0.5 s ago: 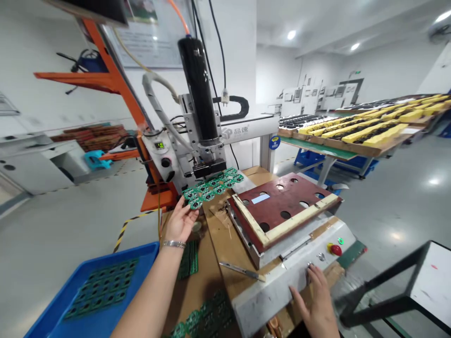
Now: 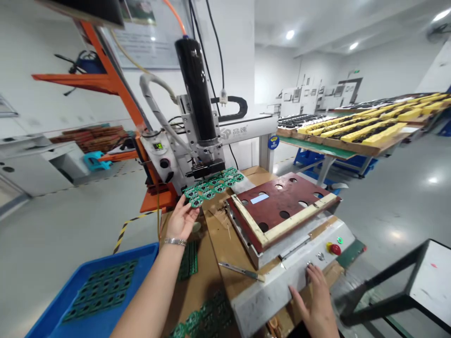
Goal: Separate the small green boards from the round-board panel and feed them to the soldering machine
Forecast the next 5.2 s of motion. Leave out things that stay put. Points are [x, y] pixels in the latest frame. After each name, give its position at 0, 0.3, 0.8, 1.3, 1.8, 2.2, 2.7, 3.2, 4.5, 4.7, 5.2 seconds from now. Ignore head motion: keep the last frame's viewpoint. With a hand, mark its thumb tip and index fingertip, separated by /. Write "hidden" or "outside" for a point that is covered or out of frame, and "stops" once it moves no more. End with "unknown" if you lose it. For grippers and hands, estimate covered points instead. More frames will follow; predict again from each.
green panel of ten round circuit boards: [214, 187] [212, 187] [211, 188] [210, 189] [202, 195] [201, 196] [202, 193] [201, 194] [198, 198] [194, 207] [145, 310]
left hand: [191, 204]/[186, 194] [190, 204]/[185, 193] [185, 202]/[185, 196] [183, 204]/[184, 198] [179, 215]/[174, 205] [178, 217]/[172, 206] [179, 215]/[174, 204] [177, 216]/[172, 205] [175, 221]/[169, 210] [165, 235]/[160, 224] outside

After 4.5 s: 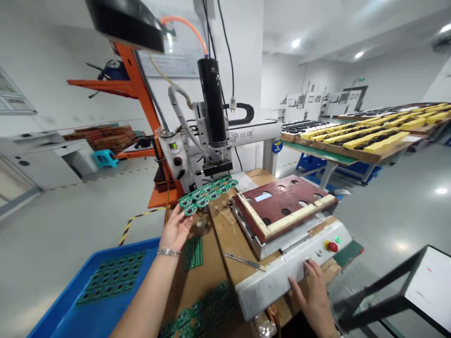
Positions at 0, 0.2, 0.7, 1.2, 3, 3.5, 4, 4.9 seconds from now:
green panel of ten round circuit boards: [207, 194] [203, 202] [160, 288] outside outside outside outside outside
thin wooden toothpick: hidden hidden hidden hidden hidden hidden [224, 264] outside
left hand: [186, 214]/[182, 203] [178, 225]/[173, 215] outside/[94, 330] outside outside outside/[176, 326] outside outside

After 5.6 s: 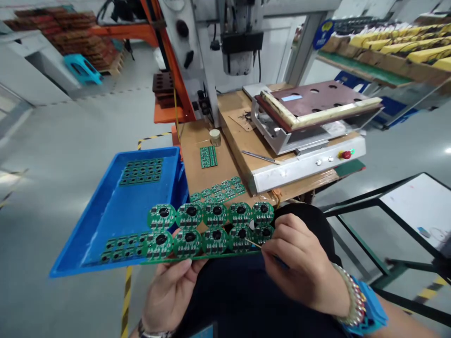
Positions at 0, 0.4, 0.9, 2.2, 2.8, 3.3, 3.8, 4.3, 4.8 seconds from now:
right hand: [267, 247]/[264, 255] [267, 245]/[264, 252] [264, 249]/[263, 259] [270, 249]/[268, 260] [273, 250]/[273, 263] [276, 249]/[274, 262] [273, 248]/[272, 258] [270, 254]/[272, 266] [270, 254]/[272, 266]

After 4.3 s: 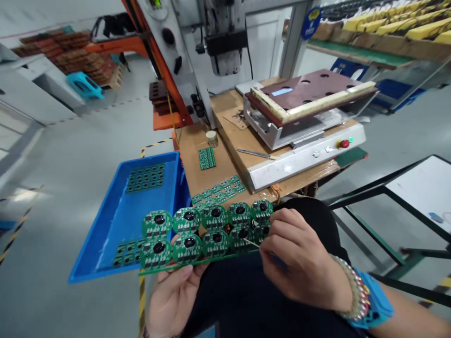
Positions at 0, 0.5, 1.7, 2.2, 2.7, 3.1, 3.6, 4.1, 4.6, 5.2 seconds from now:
green panel of ten round circuit boards: [209, 233] [208, 233] [210, 235] [208, 234] [207, 234] [203, 234] [195, 233] stops
thin wooden toothpick: [252, 243] [253, 243] [253, 245] [258, 245] [257, 248] [269, 246] [277, 243] [278, 238] [273, 242] [280, 241]
left hand: [189, 261]/[174, 241] [189, 260]/[172, 242] [189, 265]/[171, 241] [189, 264]/[173, 242] [187, 266]/[172, 243] [181, 263]/[162, 234] [169, 263]/[147, 227] [170, 263]/[151, 230] stops
right hand: [264, 248]/[267, 259] [264, 248]/[267, 259] [267, 251]/[268, 262] [271, 249]/[273, 261] [270, 254]/[274, 266] [287, 250]/[284, 260] [293, 247]/[294, 258] [294, 243]/[294, 253] [287, 247]/[288, 256] [297, 246]/[294, 256]

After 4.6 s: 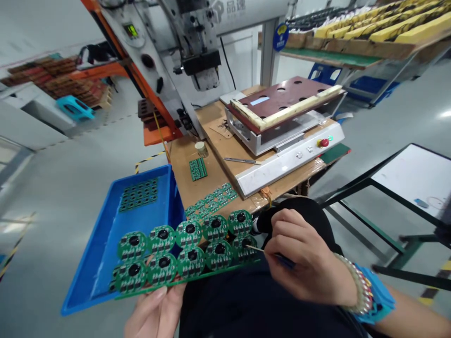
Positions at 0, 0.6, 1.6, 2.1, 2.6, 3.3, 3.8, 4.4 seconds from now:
thin wooden toothpick: [256, 249] [262, 247] [262, 249] [264, 246] [261, 252] [267, 233] [264, 234] [268, 234]
right hand: [270, 252]/[270, 262] [278, 250]/[276, 261] [277, 254]/[276, 265] [280, 250]/[278, 262] [277, 254]/[276, 265] [282, 237]/[280, 245] [279, 238]/[275, 245] [285, 239]/[281, 247]

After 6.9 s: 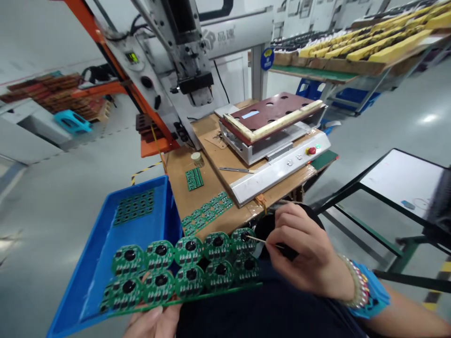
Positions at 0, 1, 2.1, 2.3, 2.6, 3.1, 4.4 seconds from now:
green panel of ten round circuit boards: [188, 267] [185, 265] [201, 269] stops
thin wooden toothpick: [257, 239] [261, 242] [241, 249] [239, 249] [242, 250] [243, 250] [240, 247]
left hand: [151, 303]/[136, 267] [150, 300]/[136, 270] [174, 305]/[159, 280] [175, 306]/[163, 280] [175, 306]/[161, 287] [173, 306]/[161, 282] [176, 311]/[160, 286]
right hand: [273, 243]/[272, 251] [275, 246]/[274, 254] [257, 251]/[251, 257] [254, 251]/[249, 257] [257, 252]/[252, 257] [258, 252]/[253, 260] [255, 250]/[253, 257]

